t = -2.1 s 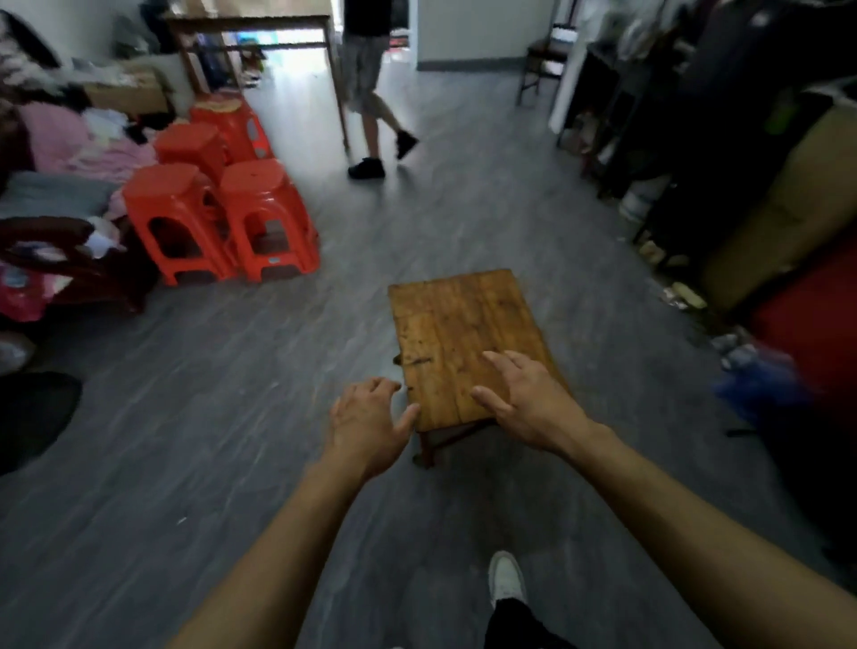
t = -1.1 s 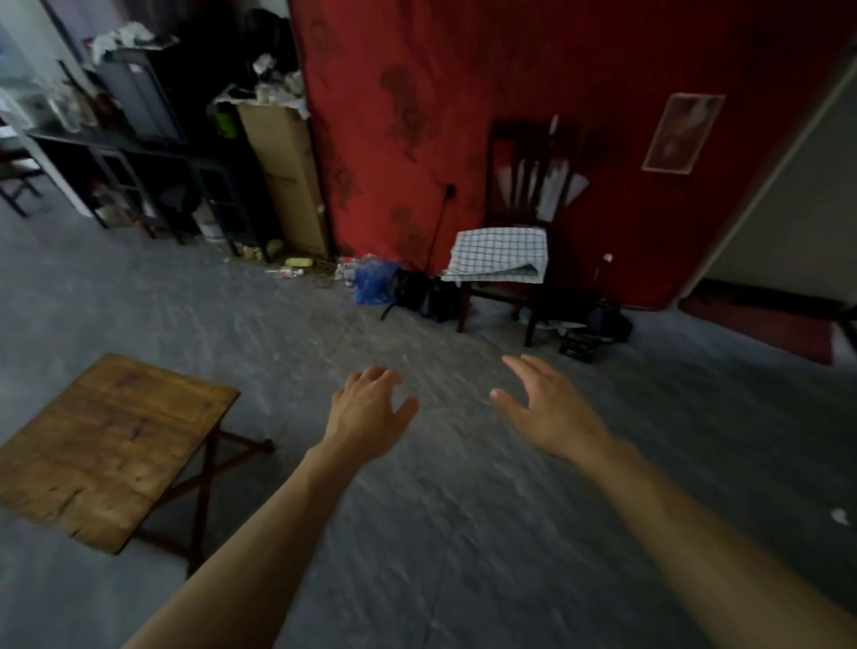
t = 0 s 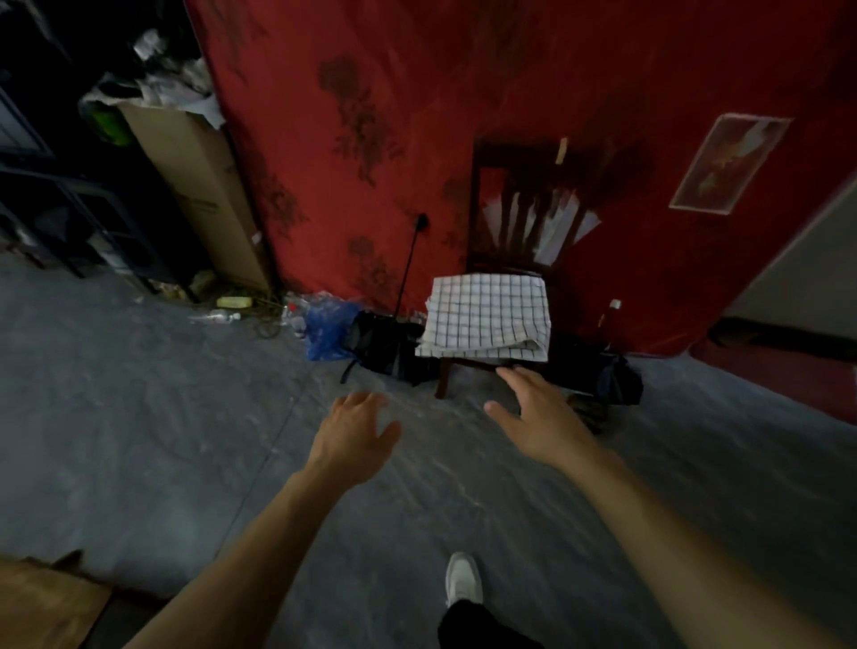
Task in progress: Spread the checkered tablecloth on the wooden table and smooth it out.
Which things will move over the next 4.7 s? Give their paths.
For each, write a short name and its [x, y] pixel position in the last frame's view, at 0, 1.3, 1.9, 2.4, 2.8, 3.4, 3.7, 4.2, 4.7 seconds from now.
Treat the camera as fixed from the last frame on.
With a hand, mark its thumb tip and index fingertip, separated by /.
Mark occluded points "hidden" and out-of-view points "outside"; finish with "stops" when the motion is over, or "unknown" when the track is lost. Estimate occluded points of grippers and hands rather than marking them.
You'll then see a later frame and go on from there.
left hand: [398, 421]/[387, 397] [371, 232]/[378, 222] [405, 263]/[417, 259] [427, 302]/[447, 295] [430, 302]/[451, 300] [429, 303]/[454, 293] [432, 307]/[455, 303] [434, 298]/[441, 299] [443, 280]/[450, 280]
right hand: [486, 401]/[501, 365] [411, 232]/[436, 229] [420, 268]/[447, 269] [425, 311]/[448, 305] [431, 322]/[446, 315] [443, 316]/[446, 312] [444, 312]/[446, 310] [430, 306]/[443, 313] [455, 302]/[459, 301]

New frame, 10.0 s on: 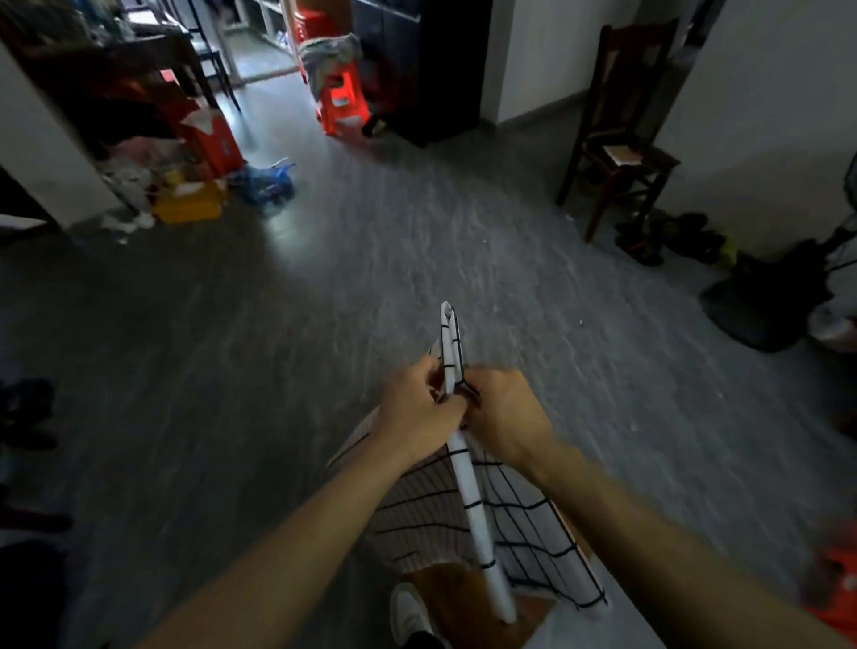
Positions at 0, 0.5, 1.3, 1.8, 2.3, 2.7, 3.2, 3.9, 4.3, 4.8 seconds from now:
white checkered tablecloth: [466, 495] [449, 448] [288, 400] [257, 346] [309, 297] [362, 280] [405, 303] [443, 365] [452, 400] [459, 463]
left hand: [460, 399]/[459, 388] [388, 365]/[391, 362] [198, 339]/[186, 343] [194, 322]/[173, 320] [233, 306]/[216, 301] [289, 298]/[278, 290] [351, 310]/[340, 306] [389, 401]/[381, 400] [396, 499]/[401, 476] [427, 545]/[427, 537]
right hand: [458, 394]/[458, 403] [451, 353]/[456, 366] [319, 318]/[321, 311] [321, 276]/[321, 274] [361, 232]/[352, 228] [418, 230]/[412, 225] [489, 245]/[486, 247] [521, 318]/[518, 318] [546, 354]/[540, 353] [591, 425]/[585, 420]

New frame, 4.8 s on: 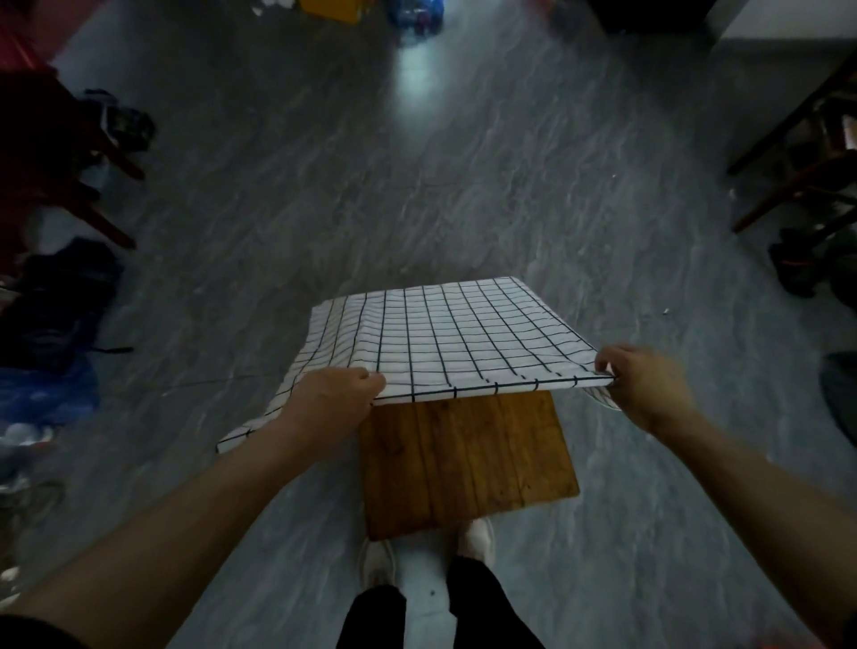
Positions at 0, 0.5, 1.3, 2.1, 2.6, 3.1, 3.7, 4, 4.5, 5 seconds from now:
white checkered tablecloth: [442, 341] [487, 401] [465, 447] [456, 440] [459, 443] [454, 421] [459, 418] [461, 421] [469, 428] [473, 425]
left hand: [368, 392]/[372, 387] [398, 512]/[414, 503] [397, 567]/[405, 565] [415, 564]/[417, 562] [455, 540]/[440, 493] [446, 526]/[441, 477] [452, 531]/[447, 477] [530, 519]/[528, 465] [566, 495]/[565, 462] [566, 494]/[564, 461]
right hand: [607, 385]/[604, 375] [640, 443]/[632, 438] [590, 525]/[587, 527] [575, 529]/[570, 523] [506, 525]/[501, 481] [519, 502]/[504, 464] [559, 491]/[545, 455] [554, 500]/[563, 451] [580, 501]/[590, 470] [597, 501]/[623, 478]

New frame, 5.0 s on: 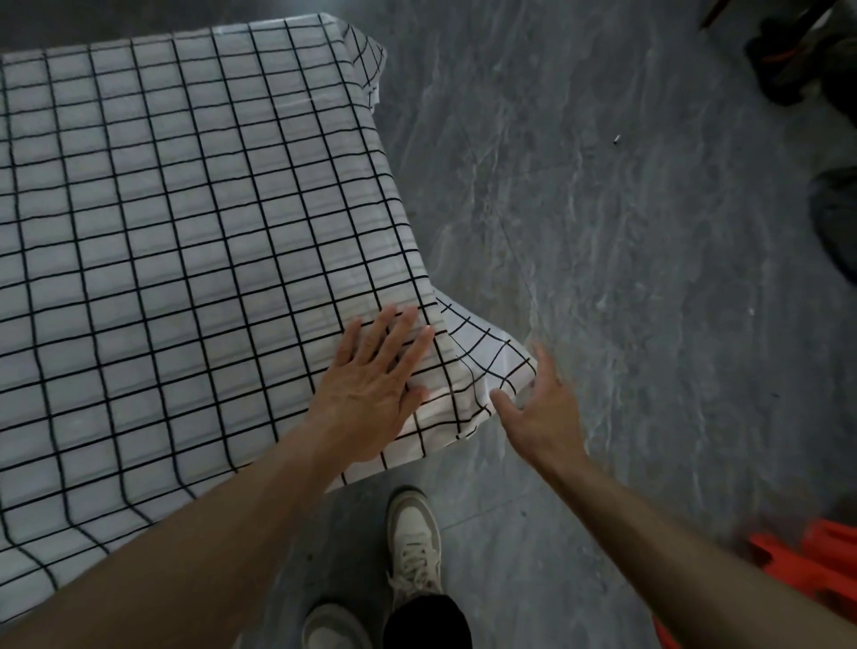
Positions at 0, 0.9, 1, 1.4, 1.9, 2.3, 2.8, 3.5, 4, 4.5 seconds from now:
white checkered tablecloth: [181, 261] [187, 261] [183, 261] [181, 259] [184, 264] [192, 256] [182, 253] [152, 273] [125, 287] [102, 282]
left hand: [427, 382]/[422, 322] [425, 384]/[422, 324] [426, 384]/[423, 324] [425, 382]/[423, 323] [426, 382]/[423, 323] [425, 382]/[421, 325] [424, 375]/[416, 309] [277, 453]/[238, 380] [126, 502]/[72, 434] [65, 526]/outside
right hand: [494, 387]/[540, 340] [470, 390]/[491, 347] [431, 403]/[464, 335] [446, 393]/[465, 317] [430, 399]/[456, 326] [465, 408]/[471, 384] [400, 394]/[408, 297] [266, 463]/[263, 356] [232, 485]/[200, 376] [135, 506]/[110, 394]

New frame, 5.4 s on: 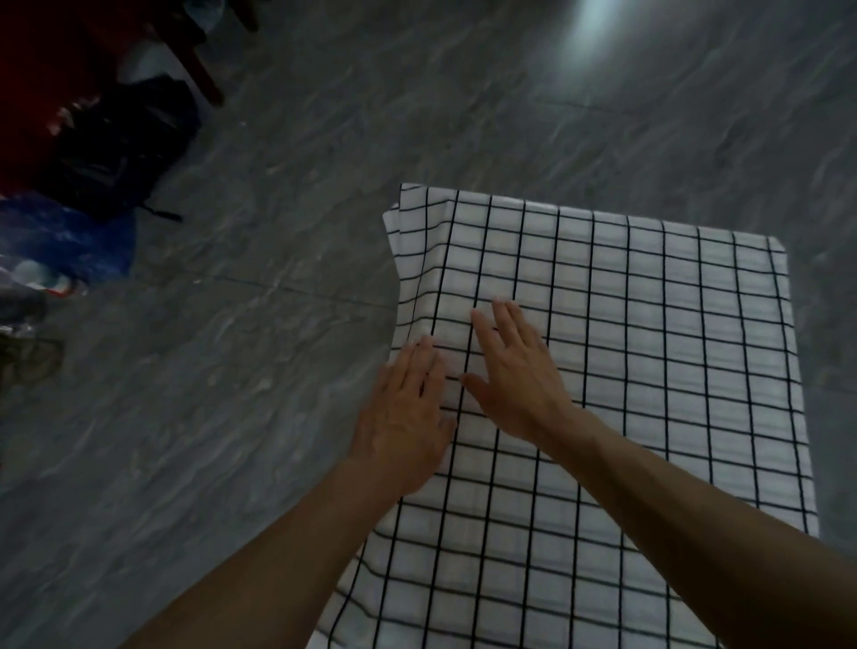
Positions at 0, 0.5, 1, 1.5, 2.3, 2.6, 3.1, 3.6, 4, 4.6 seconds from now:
white checkered tablecloth: [589, 422] [590, 383] [571, 359] [573, 332] [585, 328] [588, 333] [598, 337] [599, 332] [611, 322] [621, 329]
left hand: [454, 411]/[436, 345] [458, 306]/[450, 248] [468, 265]/[466, 224] [475, 230]/[459, 185] [516, 209]/[515, 196] [523, 212]/[512, 200] [655, 214]/[647, 210] [651, 226]/[638, 215] [722, 250]/[728, 225] [740, 263]/[740, 228]
right hand: [460, 370]/[479, 302] [459, 352]/[482, 282] [486, 250]/[518, 216] [487, 239]/[515, 205] [571, 220]/[574, 212] [634, 228]/[638, 226] [631, 242]/[640, 224] [730, 242]/[731, 240] [736, 240]/[734, 236] [754, 309]/[794, 299]

